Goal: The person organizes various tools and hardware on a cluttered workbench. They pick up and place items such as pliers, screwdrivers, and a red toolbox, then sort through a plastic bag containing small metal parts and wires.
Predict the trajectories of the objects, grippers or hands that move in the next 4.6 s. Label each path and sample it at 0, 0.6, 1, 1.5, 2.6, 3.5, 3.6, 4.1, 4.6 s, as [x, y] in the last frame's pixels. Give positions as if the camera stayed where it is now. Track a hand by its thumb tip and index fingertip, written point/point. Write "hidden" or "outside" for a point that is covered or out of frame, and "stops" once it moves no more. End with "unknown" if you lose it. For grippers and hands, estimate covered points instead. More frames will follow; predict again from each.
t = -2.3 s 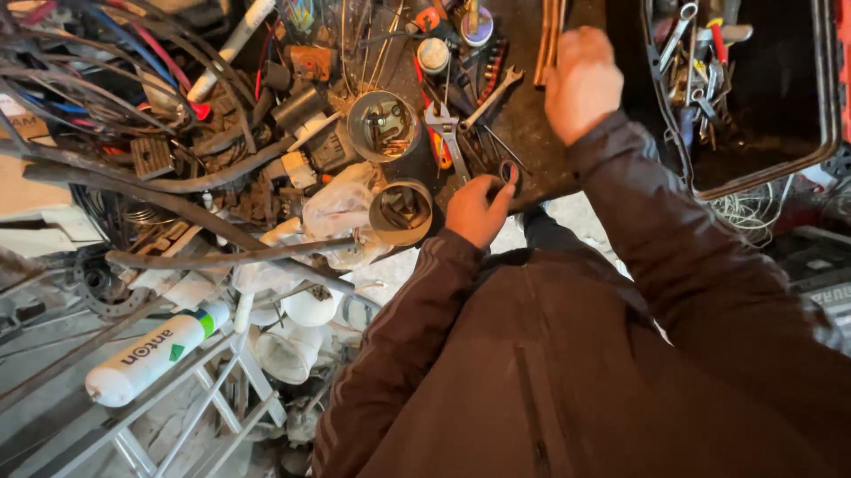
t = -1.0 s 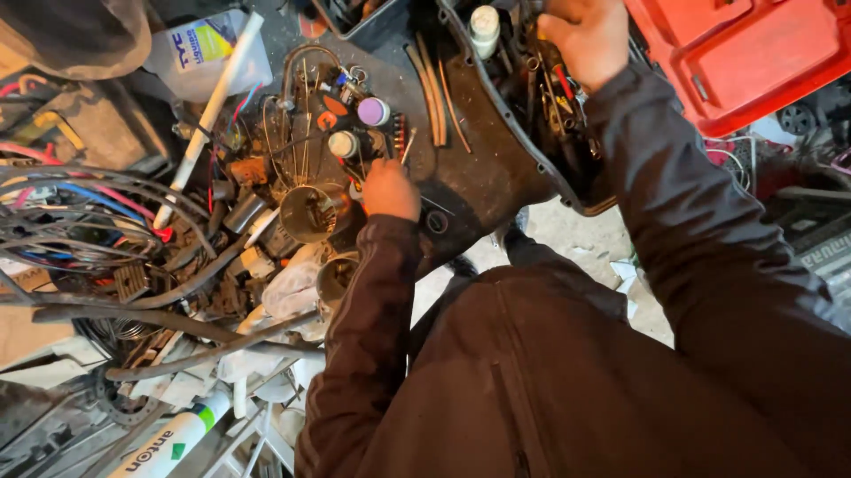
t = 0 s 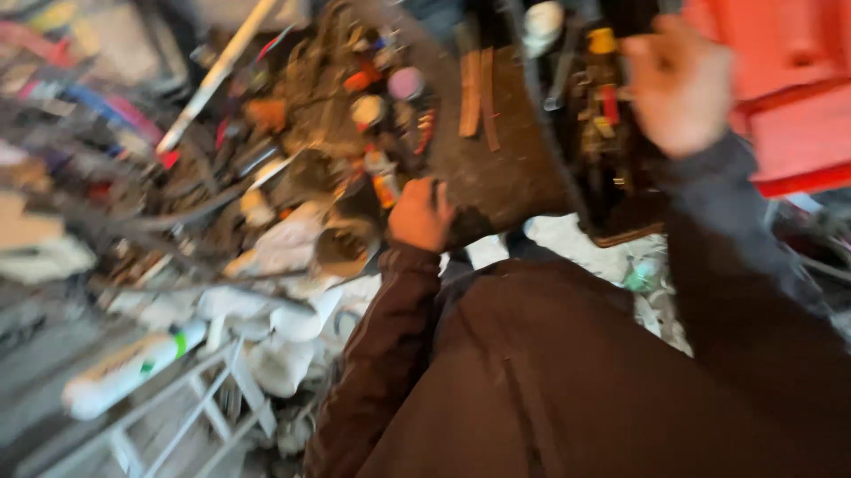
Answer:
red screwdriver bit holder: [425, 130] [411, 128] [552, 90] hidden hidden hidden hidden hidden hidden
silver adjustable wrench: [382, 173] [382, 173] [382, 173] [382, 173] [374, 194] [641, 170] [616, 182] [610, 167] [603, 150]
blue-handled screwdriver: [412, 160] [412, 160] [412, 160] [412, 160] [383, 237] [421, 216] [442, 193] [613, 98] [641, 117]
black electrical tape roll: hidden [439, 201] [452, 191] [449, 232] stops
left hand: [443, 185]/[435, 180] [447, 220]/[433, 223] [467, 189]/[457, 179] [461, 238]/[453, 231] [405, 232]/[387, 225] [432, 224]/[429, 219] [455, 201]/[459, 201] [621, 122]/[616, 110] [514, 198]/[500, 185]
right hand: [639, 43]/[646, 61] [417, 132]/[414, 129] [578, 85]/[578, 70] [521, 170]/[518, 156] [368, 203]/[383, 175] [621, 132]/[645, 124] [607, 139]/[635, 119] [628, 180]/[650, 151] [629, 179]/[656, 165]

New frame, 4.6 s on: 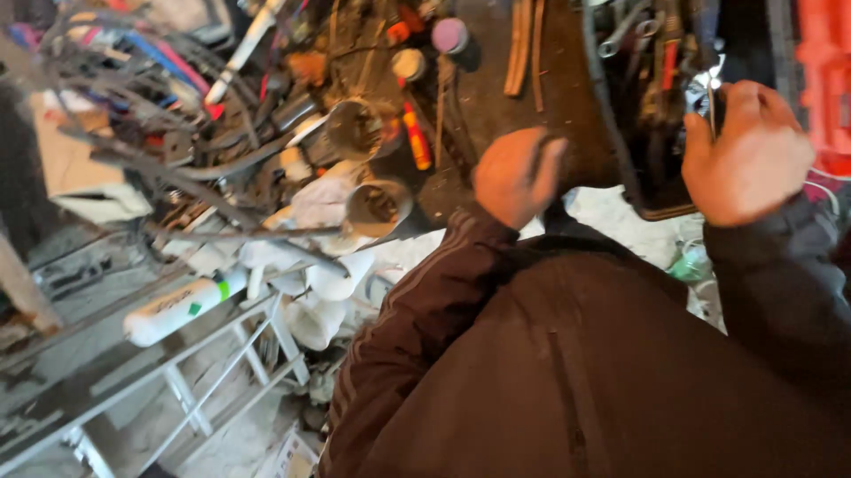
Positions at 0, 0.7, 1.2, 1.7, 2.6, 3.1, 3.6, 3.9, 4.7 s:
blue-handled screwdriver: [709, 53] [592, 83] stops
red and yellow screwdriver: [416, 135] [404, 135] [417, 134] [404, 135] [394, 152] [422, 148] [530, 143] [620, 50] [601, 45]
black electrical tape roll: [480, 185] [480, 185] [480, 185] [480, 185] [452, 191] [589, 117] hidden hidden hidden
dark pliers: [440, 114] [440, 114] [440, 103] outside hidden hidden hidden hidden hidden
dark metal flaring bar: [418, 130] [418, 130] [422, 116] [420, 133] [408, 145] [447, 152] [565, 147] [651, 72] [655, 20]
large dark adjustable wrench: [445, 106] [445, 106] [445, 106] [445, 106] [445, 106] [445, 106] [445, 106] [445, 106] [431, 126]
left hand: [555, 145]/[540, 130] [431, 138]/[401, 143] [427, 143]/[414, 139] [441, 133]/[400, 142] [420, 154]/[392, 153] [456, 166]/[441, 147] [573, 162]/[566, 141] [684, 52]/[660, 43] [462, 152]/[447, 149]
right hand: [689, 124]/[723, 106] [440, 152]/[444, 127] [421, 123]/[437, 105] outside [458, 197]/[456, 163] [604, 100]/[619, 82] unknown

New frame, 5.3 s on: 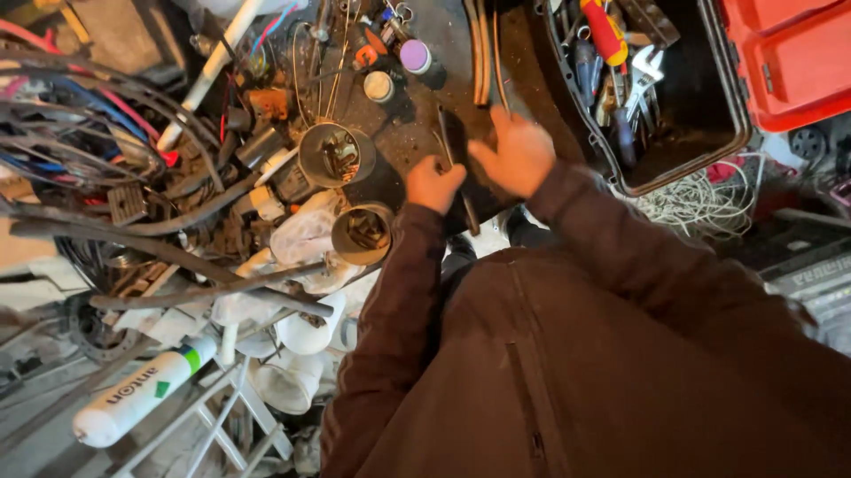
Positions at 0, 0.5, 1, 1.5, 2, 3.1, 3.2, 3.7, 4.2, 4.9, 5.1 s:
large dark adjustable wrench: [455, 170] [610, 62] [636, 56] stops
small bottle with white cap: [379, 86] [379, 86] [361, 97] [398, 140] [566, 23] [583, 30] stops
small can with purple cap: [415, 56] [415, 56] [415, 56] [404, 50] outside stops
orange and black tape measure: [371, 49] [371, 49] [371, 49] [371, 49] [371, 49] [366, 68] [364, 68] [403, 80] [673, 101] [694, 138] [694, 138]
brass valve with blue handle: [394, 27] [394, 27] [394, 27] [394, 27] [394, 27] [402, 37] [412, 42] [652, 70] [729, 76] hidden hidden
bunch of thin brazing rods: [326, 66] [326, 66] [326, 66] [326, 66] [326, 66] [326, 66] [326, 66] [326, 66] [326, 66] [326, 66] [327, 47]
left hand: [458, 166]/[445, 168] [541, 129]/[533, 99] [374, 100]/[337, 95] [408, 148]/[375, 125] [581, 32]/outside [380, 75]/[321, 50] [376, 77]/[324, 50] [396, 102]/[383, 34] [681, 124]/[698, 36] [577, 80]/[558, 74] [373, 61]/[331, 51]
right hand: [470, 145]/[489, 112] [586, 142]/[609, 122] [561, 107]/[582, 59] [392, 62]/[400, 28] outside [401, 42]/[406, 9] [416, 52]/[428, 18] [655, 92]/[689, 49] [746, 95]/[780, 79] [728, 134]/[744, 120] [706, 147]/[721, 137]

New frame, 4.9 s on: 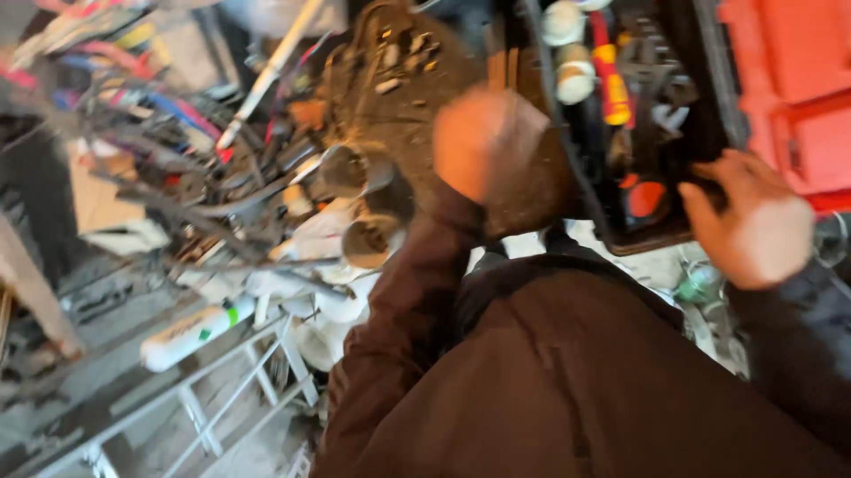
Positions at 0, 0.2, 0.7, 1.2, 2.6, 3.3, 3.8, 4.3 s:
bunch of thin brazing rods: [356, 86] [360, 68] [334, 75] [339, 94] [545, 133] [646, 7] [681, 48] [681, 48]
left hand: [535, 122]/[516, 115] [383, 86]/[347, 78] [322, 84]/[326, 87] [302, 90]/[297, 89] [515, 57]/[537, 86] [547, 141]/[523, 113] [592, 155]/[556, 150] [570, 156]/[570, 166]
right hand: [689, 187]/[708, 175] [657, 198]/[673, 190] [523, 217]/[528, 196] [477, 194]/[483, 168] [545, 172]/[568, 162] [622, 85]/[669, 53] [794, 106]/[830, 86] unknown

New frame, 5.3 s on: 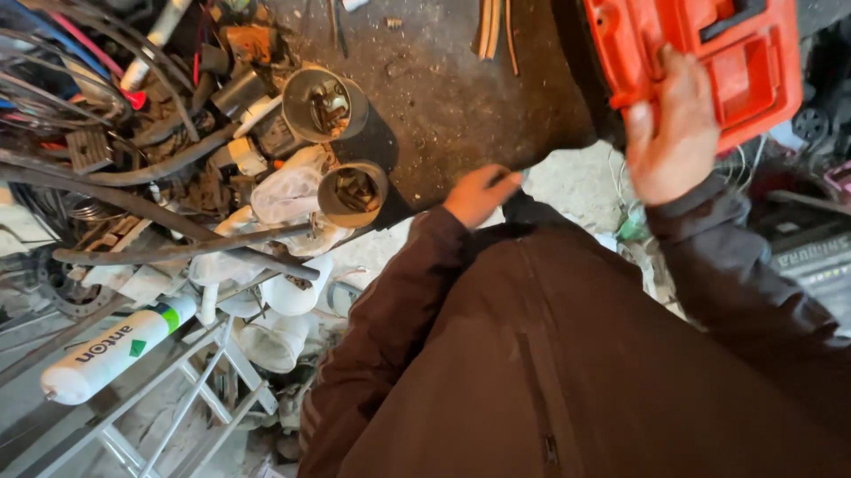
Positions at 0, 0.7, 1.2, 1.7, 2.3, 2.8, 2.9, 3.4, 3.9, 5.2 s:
black toolbox with red lid: [691, 66] [680, 79] [703, 49] outside outside outside outside outside outside outside
small silver open-end wrench: hidden hidden hidden hidden [471, 162] [473, 167] [473, 171] [464, 188] outside hidden
left hand: [520, 179]/[512, 184] [623, 138]/[607, 95] [831, 250]/outside [478, 203]/[461, 193] [447, 228]/[444, 225] [433, 225]/[431, 224] [434, 230]/[433, 229] [463, 261]/[459, 259] [502, 175]/[492, 166] unknown
right hand: [625, 116]/[657, 69] [667, 78]/[664, 69] outside [794, 144]/[790, 139] [494, 191]/[503, 181] [472, 180]/[476, 171] [476, 183]/[477, 170] [476, 207]/[481, 190] outside [733, 9]/outside

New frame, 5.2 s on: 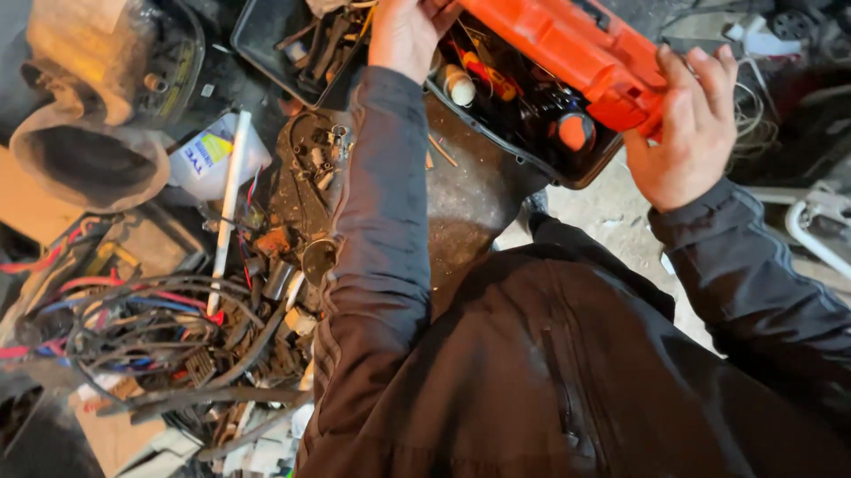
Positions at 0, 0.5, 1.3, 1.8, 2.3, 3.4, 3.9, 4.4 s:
black toolbox with red lid: [552, 73] [542, 82] [548, 90] [556, 93] [529, 65] outside outside outside
right hand: [644, 109]/[661, 65] [554, 165]/[564, 152] [550, 178]/[565, 152] [553, 179]/[563, 158] [551, 43]/outside outside outside outside

